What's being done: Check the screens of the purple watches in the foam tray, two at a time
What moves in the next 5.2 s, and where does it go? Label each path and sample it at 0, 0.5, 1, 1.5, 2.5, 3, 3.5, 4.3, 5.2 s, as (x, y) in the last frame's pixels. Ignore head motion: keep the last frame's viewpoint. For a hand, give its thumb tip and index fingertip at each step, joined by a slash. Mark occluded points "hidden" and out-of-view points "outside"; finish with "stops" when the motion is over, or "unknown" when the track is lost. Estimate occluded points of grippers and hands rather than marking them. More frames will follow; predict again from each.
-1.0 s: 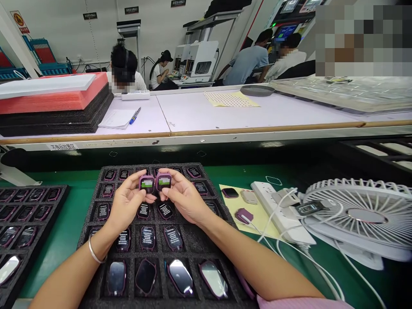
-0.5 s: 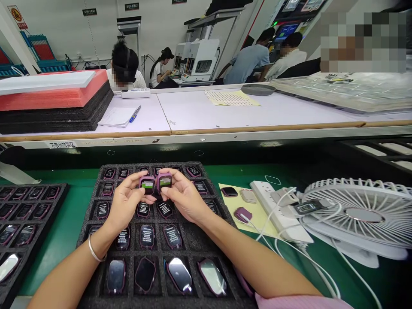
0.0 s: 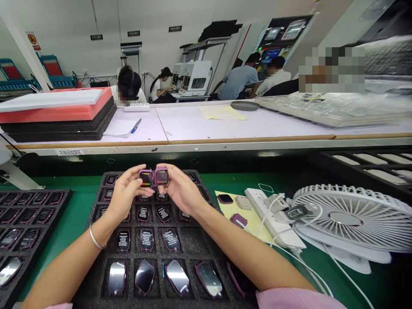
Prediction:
purple smartwatch: (146, 177) (141, 92) (142, 68) (145, 162) (146, 190) (146, 194) (139, 247) (191, 232) (193, 242)
purple smartwatch: (162, 176) (164, 90) (171, 60) (165, 163) (162, 185) (164, 186) (204, 211) (226, 226) (204, 200)
left hand: (144, 179)/(145, 166) (146, 102)/(139, 68) (160, 76)/(142, 33) (153, 173)/(146, 147) (150, 191)/(148, 178) (148, 194)/(149, 181) (133, 216)/(144, 206) (197, 246)/(198, 226) (67, 252)/(77, 243)
right hand: (165, 169)/(158, 167) (173, 68)/(165, 71) (173, 74)/(170, 34) (165, 174)/(160, 151) (160, 191)/(158, 181) (164, 193)/(160, 184) (222, 224)/(196, 226) (217, 239)/(204, 213) (261, 264)/(232, 237)

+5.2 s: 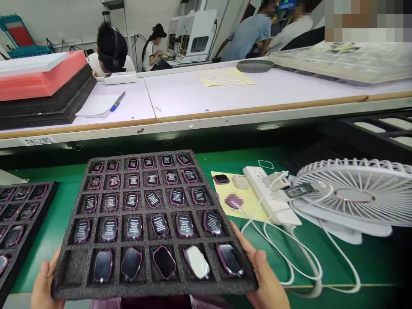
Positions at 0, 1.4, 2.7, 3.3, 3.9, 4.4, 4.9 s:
black foam watch tray: (148, 216) (145, 198) stops
purple smartwatch: (103, 265) (100, 172) (118, 168) (119, 169) stops
purple smartwatch: (131, 264) (124, 174) (133, 168) (134, 172) stops
left hand: (50, 250)/(67, 236) (116, 174)/(117, 161) (128, 171)/(123, 153) (129, 172)/(127, 157) stops
right hand: (252, 243)/(224, 217) (125, 169)/(124, 164) (139, 172)/(133, 163) (141, 175)/(134, 164) stops

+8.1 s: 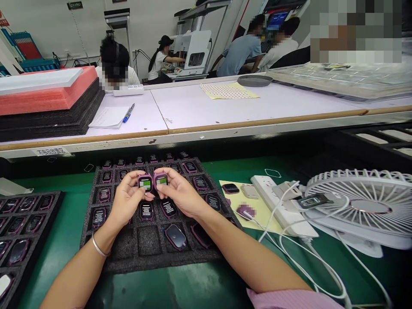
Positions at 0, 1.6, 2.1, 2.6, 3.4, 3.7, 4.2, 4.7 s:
purple smartwatch: (145, 184) (144, 182) (136, 194) (101, 252) (136, 173) (137, 172) (139, 171) (141, 169)
purple smartwatch: (161, 181) (158, 181) (157, 187) (158, 179) (159, 171) (158, 172) (159, 175) (159, 171)
right hand: (155, 186)/(154, 174) (157, 189)/(153, 173) (156, 207)/(151, 171) unknown

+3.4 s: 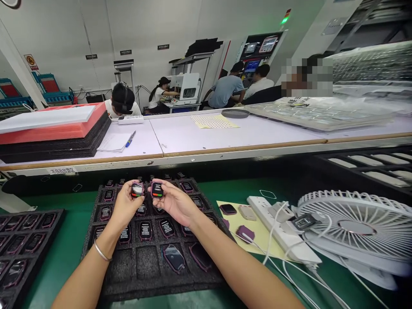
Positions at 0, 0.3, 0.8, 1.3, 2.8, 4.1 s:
left hand: (147, 197)/(139, 182) (147, 196)/(139, 180) (148, 197)/(139, 179) (149, 195)/(139, 174) (147, 194)/(140, 175) (141, 190)/(143, 176)
right hand: (159, 185)/(153, 181) (159, 186)/(153, 180) (159, 188)/(154, 184) (158, 195)/(154, 181) (157, 198)/(153, 180) (158, 186)/(154, 180)

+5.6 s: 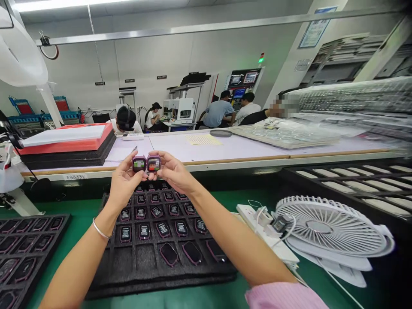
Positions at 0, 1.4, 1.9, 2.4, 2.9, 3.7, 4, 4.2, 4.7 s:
purple smartwatch: (139, 164) (142, 200) stops
purple smartwatch: (154, 164) (154, 199) stops
left hand: (146, 171)/(138, 151) (144, 202)/(142, 189) (145, 204)/(140, 190) (147, 205)/(141, 190) (145, 204)/(143, 194) (146, 202)/(144, 196) (146, 203)/(143, 194) stops
right hand: (156, 173)/(150, 155) (154, 205)/(151, 192) (157, 204)/(153, 190) (154, 204)/(151, 189) (156, 203)/(153, 193) (154, 199)/(152, 195) (154, 200)/(152, 193) (155, 201)/(152, 193) (155, 204)/(152, 191)

